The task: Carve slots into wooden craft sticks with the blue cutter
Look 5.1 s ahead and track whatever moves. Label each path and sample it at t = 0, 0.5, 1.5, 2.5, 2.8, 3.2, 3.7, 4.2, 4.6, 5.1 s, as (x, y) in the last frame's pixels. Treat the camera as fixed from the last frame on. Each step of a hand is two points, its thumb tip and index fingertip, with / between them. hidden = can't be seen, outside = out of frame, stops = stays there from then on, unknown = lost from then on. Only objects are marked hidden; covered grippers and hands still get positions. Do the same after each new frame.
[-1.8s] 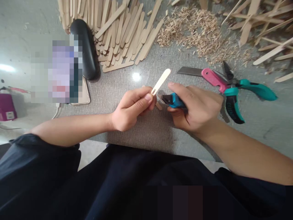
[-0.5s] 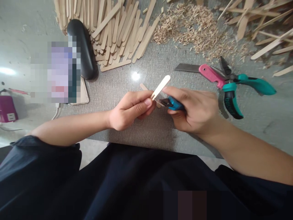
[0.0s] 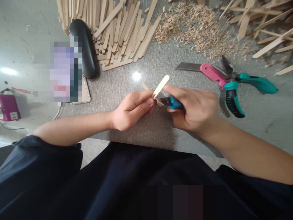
slotted wooden craft stick: (159, 89) (155, 78) (156, 78) (163, 90) (163, 90) (162, 91) (157, 83) (159, 83) (162, 88) (159, 82)
blue utility cutter: (174, 103) (173, 93) (175, 93) (178, 101) (177, 102) (175, 103) (179, 94) (175, 97) (177, 101) (173, 95)
left hand: (161, 107)/(146, 113) (157, 94)/(144, 108) (160, 91)/(144, 107) (155, 100)/(152, 113) (157, 103)/(147, 115) (159, 107)/(147, 116) (157, 96)/(144, 111) (158, 97)/(142, 111) (164, 104)/(146, 113) (159, 97)/(143, 110)
right hand: (165, 106)/(160, 88) (161, 99)/(165, 73) (161, 100)/(164, 76) (168, 109)/(162, 87) (168, 108)/(161, 86) (165, 107)/(160, 89) (162, 101)/(175, 72) (163, 105)/(162, 78) (167, 109)/(157, 87) (159, 97)/(163, 78)

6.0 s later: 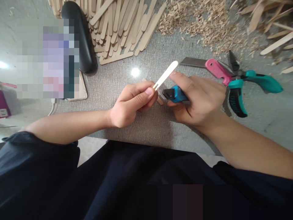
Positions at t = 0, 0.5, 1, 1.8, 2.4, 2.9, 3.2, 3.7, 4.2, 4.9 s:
slotted wooden craft stick: (163, 79) (164, 82) (166, 84) (162, 80) (162, 80) (162, 79) (166, 84) (167, 88) (163, 78) (165, 81)
blue utility cutter: (178, 95) (180, 97) (179, 92) (180, 95) (180, 94) (179, 95) (180, 99) (179, 101) (181, 96) (179, 97)
left hand: (162, 91)/(143, 108) (161, 98)/(147, 112) (165, 100)/(146, 113) (162, 97)/(147, 110) (162, 94)/(145, 109) (165, 96)/(144, 107) (168, 104)/(145, 112) (169, 112)/(148, 115) (164, 90)/(147, 108) (163, 93)/(148, 109)
right hand: (165, 104)/(164, 74) (167, 103)/(163, 77) (161, 99)/(172, 85) (172, 106)/(165, 87) (172, 105)/(166, 84) (172, 105)/(163, 77) (174, 109)/(162, 85) (176, 111)/(161, 93) (176, 107)/(165, 87) (175, 107)/(163, 86)

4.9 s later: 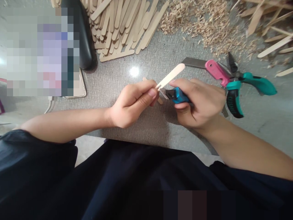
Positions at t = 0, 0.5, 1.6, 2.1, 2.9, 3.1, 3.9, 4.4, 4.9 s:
slotted wooden craft stick: (166, 80) (167, 89) (163, 75) (162, 75) (162, 74) (164, 74) (169, 87) (167, 81) (167, 76)
left hand: (164, 92)/(148, 108) (162, 101)/(150, 113) (163, 87)/(149, 106) (163, 90)/(156, 105) (160, 85)/(152, 102) (163, 87)/(152, 104) (170, 100)/(143, 113) (168, 94)/(143, 109) (167, 80)/(142, 105)
right hand: (175, 106)/(164, 85) (174, 112)/(161, 91) (171, 105)/(166, 77) (165, 102)/(167, 77) (173, 103)/(165, 87) (173, 104)/(167, 88) (178, 112)/(161, 93) (167, 109)/(167, 82) (171, 106)/(168, 78)

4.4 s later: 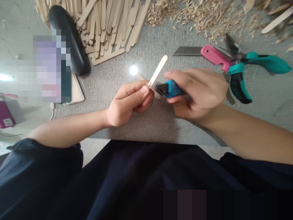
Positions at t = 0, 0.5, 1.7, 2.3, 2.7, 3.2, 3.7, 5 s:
slotted wooden craft stick: (156, 75) (154, 70) (155, 72) (155, 72) (161, 83) (159, 80) (152, 72) (157, 75)
left hand: (157, 88)/(138, 107) (151, 74)/(136, 102) (155, 81)/(140, 104) (159, 80)/(141, 104) (156, 96)/(145, 110) (154, 93)/(146, 107) (148, 87)/(147, 100) (148, 92)/(149, 102)
right hand: (163, 104)/(159, 76) (166, 100)/(160, 72) (158, 100)/(161, 74) (167, 100)/(158, 79) (172, 106)/(155, 90) (164, 104)/(158, 80) (161, 98)/(160, 72) (169, 101)/(159, 83)

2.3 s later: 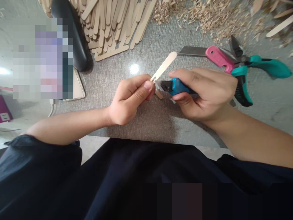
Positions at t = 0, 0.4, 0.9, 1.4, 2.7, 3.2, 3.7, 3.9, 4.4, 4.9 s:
slotted wooden craft stick: (161, 70) (166, 81) (164, 78) (157, 70) (162, 74) (158, 68) stops
blue utility cutter: (178, 87) (179, 94) (177, 91) (174, 85) (179, 88) (175, 83) (179, 84) stops
left hand: (166, 78)/(143, 103) (161, 95)/(148, 108) (158, 92)/(148, 106) (152, 86)/(150, 99) (151, 91)/(152, 101) (154, 85)/(150, 97) (154, 83)/(151, 95) (154, 83)/(150, 96) (152, 84)/(152, 96) (152, 85)/(153, 95)
right hand: (170, 99)/(162, 78) (175, 106)/(158, 89) (167, 104)/(162, 79) (163, 98)/(164, 72) (173, 100)/(162, 82) (162, 97)/(167, 73) (170, 96)/(166, 75) (169, 96)/(165, 77) stops

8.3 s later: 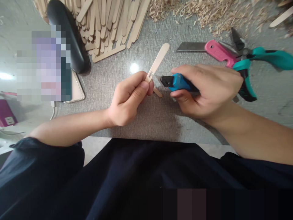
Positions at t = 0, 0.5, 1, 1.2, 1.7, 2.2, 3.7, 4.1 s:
slotted wooden craft stick: (155, 67) (156, 72) (159, 74) (159, 74) (158, 75) (157, 77) (163, 81) (167, 85)
blue utility cutter: (179, 82) (178, 90) (176, 88) (177, 88) (176, 89) (173, 93) (178, 93) (179, 96)
left hand: (150, 82)/(149, 98) (161, 87)/(146, 102) (159, 92)/(155, 103) (161, 92)/(152, 103) (159, 93)/(152, 102) (157, 95)/(149, 101) (157, 95)/(141, 109) (165, 101)/(148, 111)
right hand: (163, 95)/(168, 76) (170, 103)/(162, 79) (171, 101)/(164, 77) (170, 101)/(163, 76) (171, 102)/(160, 80) (168, 105)/(158, 81) (171, 106)/(160, 83) (171, 109)/(160, 87)

